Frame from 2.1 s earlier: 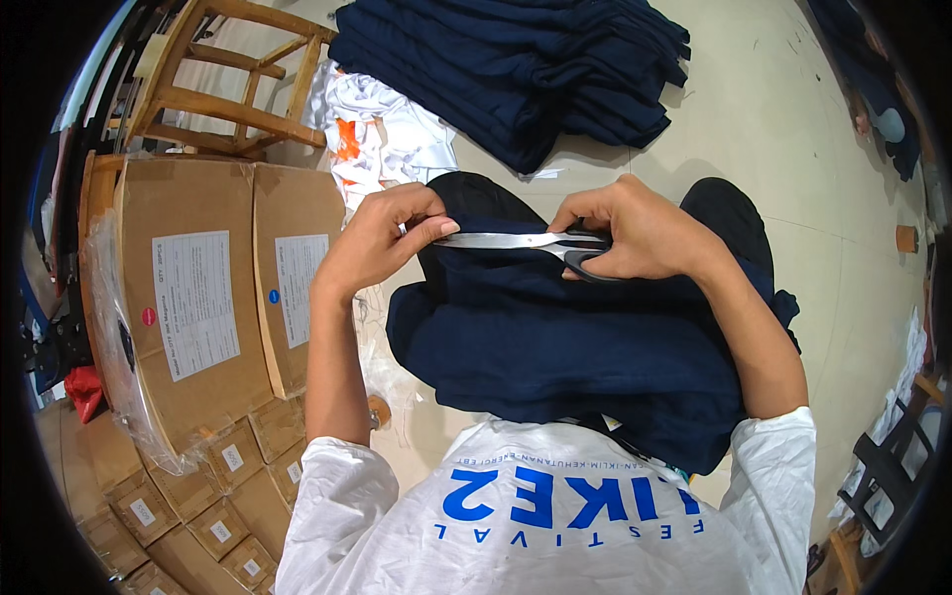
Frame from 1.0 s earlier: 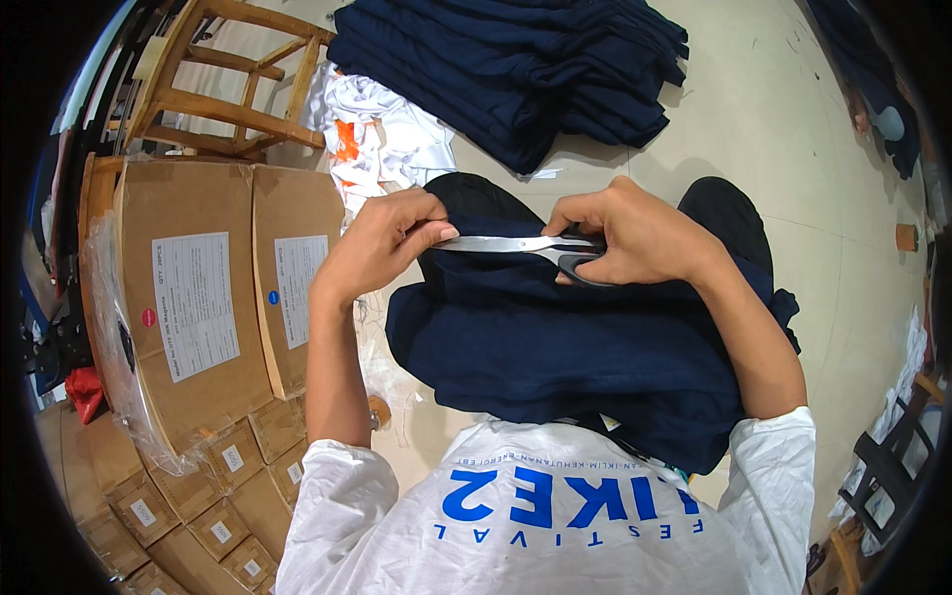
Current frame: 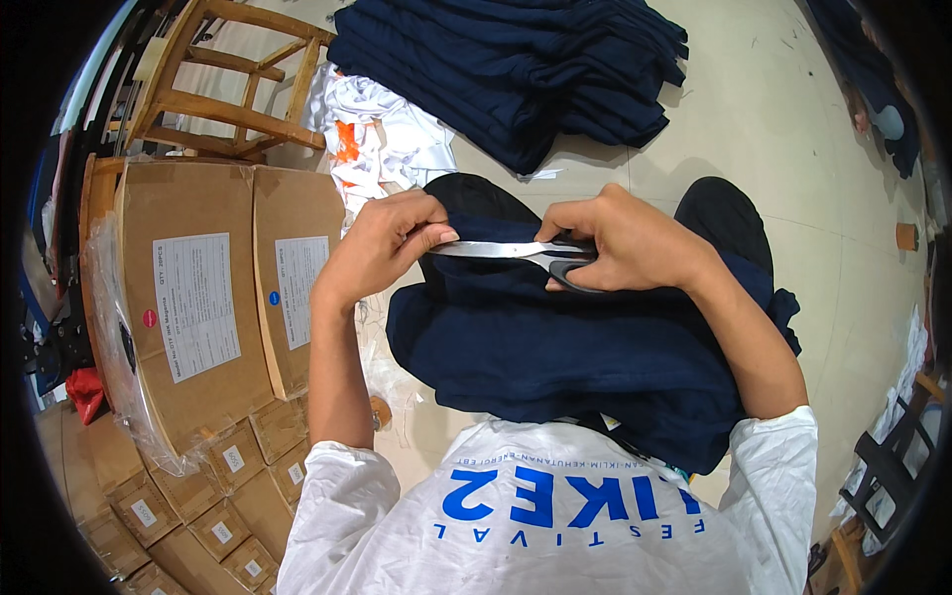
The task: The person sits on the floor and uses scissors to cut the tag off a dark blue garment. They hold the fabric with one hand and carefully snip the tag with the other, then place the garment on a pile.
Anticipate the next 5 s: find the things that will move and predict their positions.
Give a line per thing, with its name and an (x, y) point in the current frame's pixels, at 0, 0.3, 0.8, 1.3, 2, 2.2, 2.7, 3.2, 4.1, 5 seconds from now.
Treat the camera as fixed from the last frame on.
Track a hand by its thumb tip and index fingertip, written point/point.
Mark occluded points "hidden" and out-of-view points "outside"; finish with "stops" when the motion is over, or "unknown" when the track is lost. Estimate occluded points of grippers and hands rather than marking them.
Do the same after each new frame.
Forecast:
silver-bladed scissors with grey-black handles: (519, 250) (506, 253) (501, 256) (495, 256) (492, 257) (495, 257) (495, 262) (516, 260) stops
left hand: (454, 234)/(438, 233) (453, 236)/(436, 236) (459, 240)/(444, 238) (460, 240)/(445, 238) (461, 241)/(445, 236) (460, 238)/(442, 235) (446, 238)/(431, 238) (435, 233)/(423, 239) stops
right hand: (561, 283)/(559, 252) (548, 290)/(550, 250) (541, 294)/(544, 253) (535, 295)/(540, 254) (531, 298)/(539, 257) (531, 297)/(539, 256) (540, 300)/(541, 256) (564, 289)/(553, 256) (570, 285)/(561, 252) (569, 284)/(560, 250)

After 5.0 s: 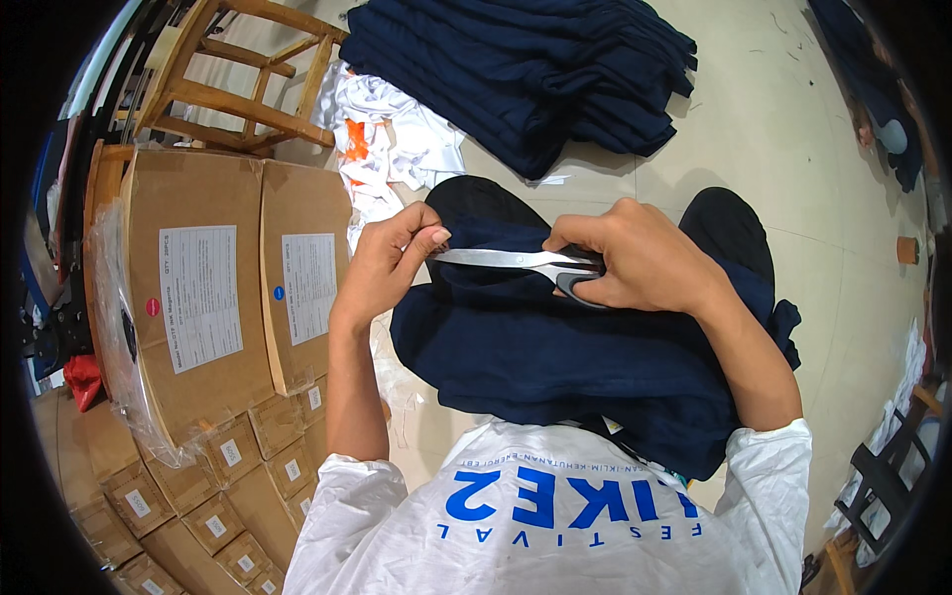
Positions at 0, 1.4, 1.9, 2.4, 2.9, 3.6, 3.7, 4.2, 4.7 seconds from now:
silver-bladed scissors with grey-black handles: (528, 260) (539, 319) (530, 370) (527, 369) (526, 366) (527, 364) (525, 363) (529, 361) (526, 355)
dark blue garment: (583, 350) (600, 307) (599, 324) stops
left hand: (446, 228)/(437, 241) (413, 253)/(435, 268) (432, 260)/(450, 276) (430, 269)/(451, 284) (441, 277)/(458, 289) (453, 285)/(465, 296) (450, 284)/(463, 296) (455, 287)/(468, 299) (463, 294)/(473, 305)
right hand: (575, 288)/(568, 254) (544, 383)/(532, 357) (524, 429)/(520, 413) (514, 404)/(516, 406) (512, 397)/(514, 401) (513, 396)/(514, 399) (513, 396)/(516, 400) (514, 392)/(518, 396) (514, 386)/(520, 396)

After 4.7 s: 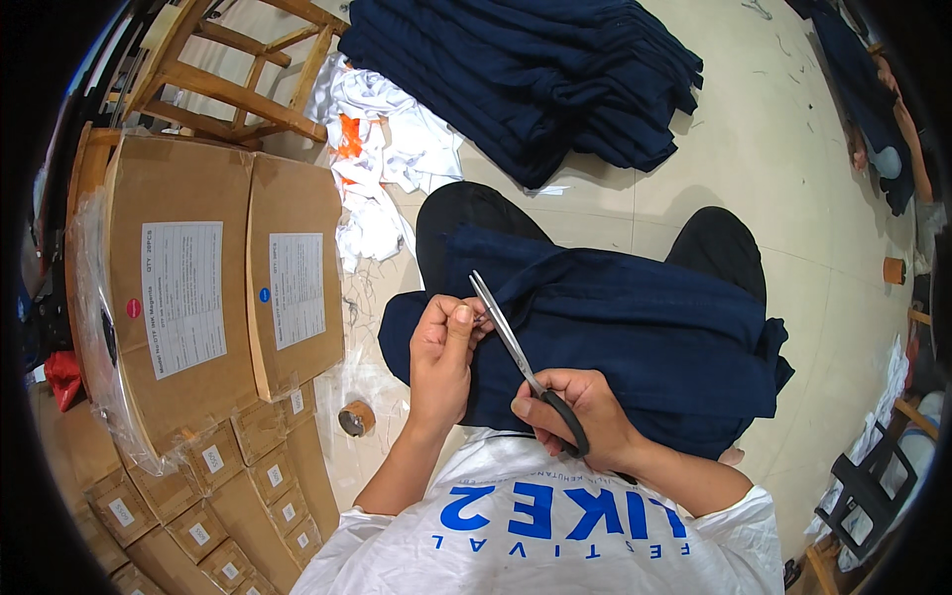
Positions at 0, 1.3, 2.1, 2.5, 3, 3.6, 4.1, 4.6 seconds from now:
silver-bladed scissors with grey-black handles: (527, 372) (554, 342) (533, 223) (510, 208) (509, 219) (537, 213) (539, 212) (523, 216)
dark blue garment: (598, 341) (611, 323) (586, 348) (592, 334) (590, 338) (564, 333) (587, 343) (587, 342)
left hand: (463, 307)/(472, 318) (403, 281)/(425, 294) (386, 285)/(375, 260) (464, 264)/(474, 239) (469, 273)/(470, 265) (489, 247)/(489, 237) (491, 297)/(489, 294) (492, 285)/(486, 271)
right hand: (515, 403)/(519, 412) (551, 389)/(536, 385) (518, 290)/(545, 230) (497, 260)/(508, 226) (495, 283)/(503, 245) (497, 283)/(512, 244) (501, 275)/(511, 237) (509, 278)/(519, 243)

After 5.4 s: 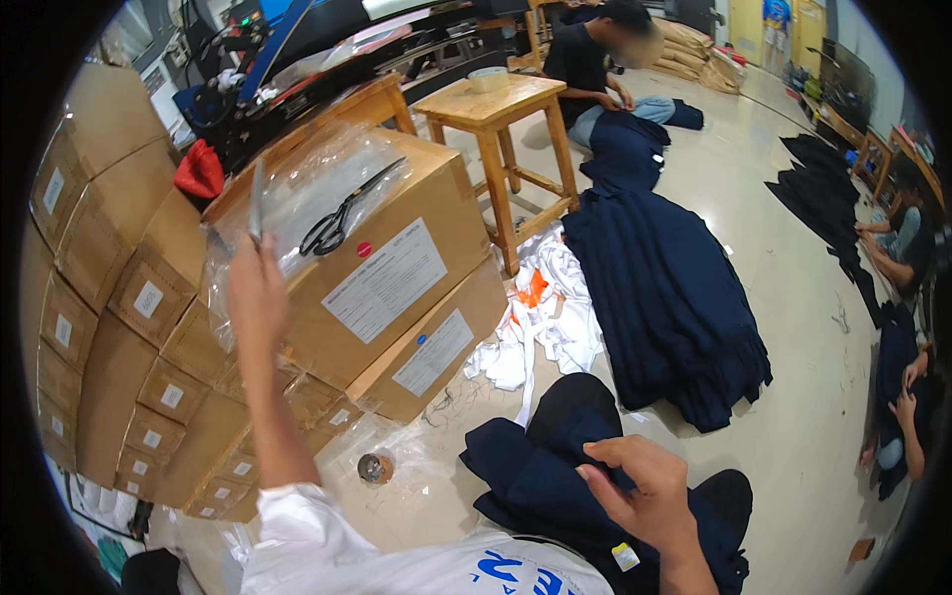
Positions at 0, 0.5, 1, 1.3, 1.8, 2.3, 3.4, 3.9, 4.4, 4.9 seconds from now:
silver-bladed scissors with grey-black handles: (256, 216) (233, 279) (233, 279) (233, 279) (233, 279) hidden hidden hidden hidden hidden
black tailor's scissors: (347, 208) (330, 198) (257, 164) (524, 390) (621, 483) (608, 470) (581, 512) (579, 513) (580, 514) (705, 462)
dark blue garment: (580, 498) (580, 498) (580, 498) (580, 498) (580, 498) (614, 496) stops
left hand: (267, 242)/(266, 250) (313, 220)/(302, 211) (264, 169)/(262, 164) (528, 404)/(520, 401) (562, 446)/(569, 440) (567, 431)/(552, 429) (571, 433)/(568, 434) (567, 447)/(567, 448) (562, 443)/(563, 446) (509, 398)/(500, 398)
right hand: (586, 469)/(593, 452) (600, 485)/(604, 472) (609, 486)/(610, 477) (568, 491)/(579, 464) (587, 527)/(590, 532) (603, 495)/(585, 515) (571, 542)/(575, 564) (568, 542)/(569, 564) (569, 544)/(570, 567) (666, 490)/(668, 499)

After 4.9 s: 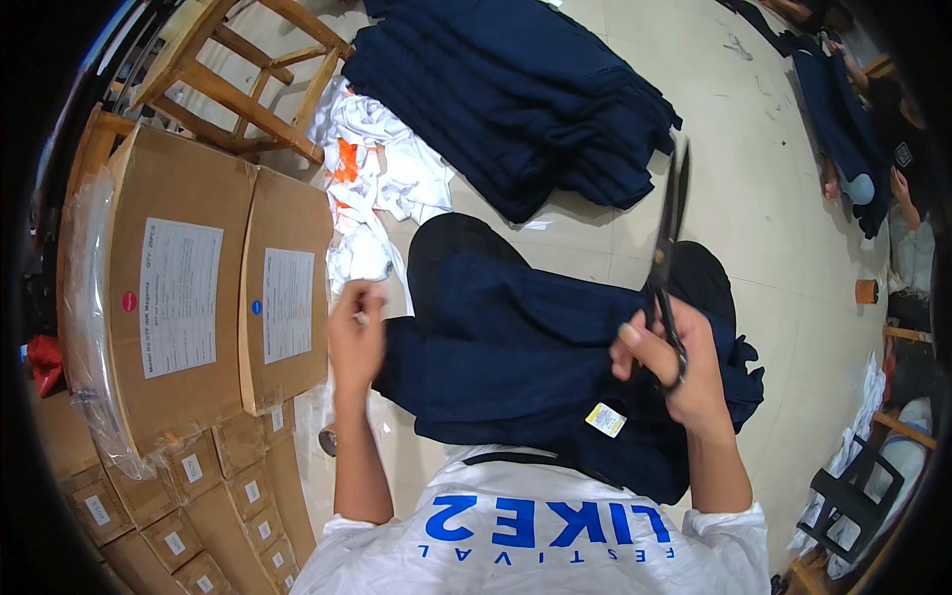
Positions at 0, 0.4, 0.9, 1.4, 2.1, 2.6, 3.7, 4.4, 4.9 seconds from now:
black tailor's scissors: (660, 260) (543, 232) (469, 275) (490, 254) (511, 234) (510, 312) (486, 246) (484, 256) (468, 272)
dark blue garment: (558, 364) (571, 371) (574, 391) (566, 391) (567, 387) (585, 355) (566, 382) (564, 388) (562, 391)
left hand: (379, 291)/(376, 294) (451, 301)/(438, 302) (449, 337)/(449, 315) (444, 334)/(440, 326) (457, 338)/(468, 345) (438, 333)/(425, 326) (452, 302)/(438, 283) (464, 315)/(457, 308) (450, 322)/(436, 316)
right hand: (620, 328)/(630, 336) (541, 291)/(553, 274) (479, 339)/(504, 318) (487, 317)/(504, 314) (494, 292)/(514, 293) (512, 370)/(532, 372) (477, 317)/(490, 303) (473, 321)/(487, 312) (472, 329)/(488, 318)

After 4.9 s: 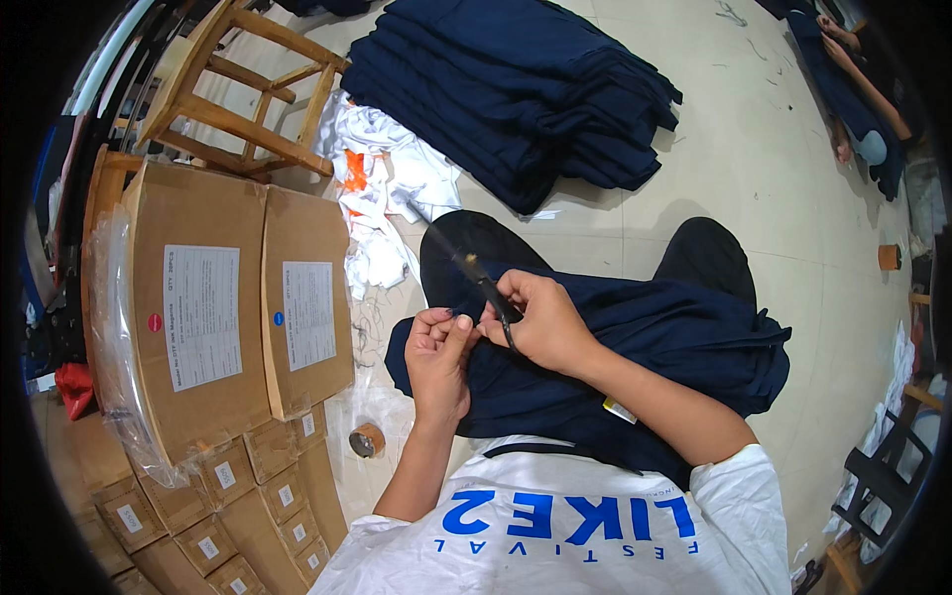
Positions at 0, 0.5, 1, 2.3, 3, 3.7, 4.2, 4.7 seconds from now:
black tailor's scissors: (474, 268) (488, 215) (452, 226) (469, 222) (532, 308) (487, 307) (512, 291) (501, 263)
dark blue garment: (577, 379) (576, 372) (575, 371) (575, 373) (598, 343) (601, 349) (606, 357) (599, 359)
left hand: (461, 318)/(448, 314) (452, 315)/(445, 310) (476, 331)/(462, 307) (461, 326)/(454, 327) (452, 308)/(454, 308) (471, 332)/(456, 306) (463, 340)/(453, 327) (483, 349)/(470, 328)
right hand: (483, 324)/(498, 311) (487, 292)/(498, 279) (470, 280)/(484, 271) (473, 284)/(487, 275) (530, 348)/(532, 381) (498, 364)/(523, 354) (501, 354)/(521, 350) (490, 314)/(514, 310)

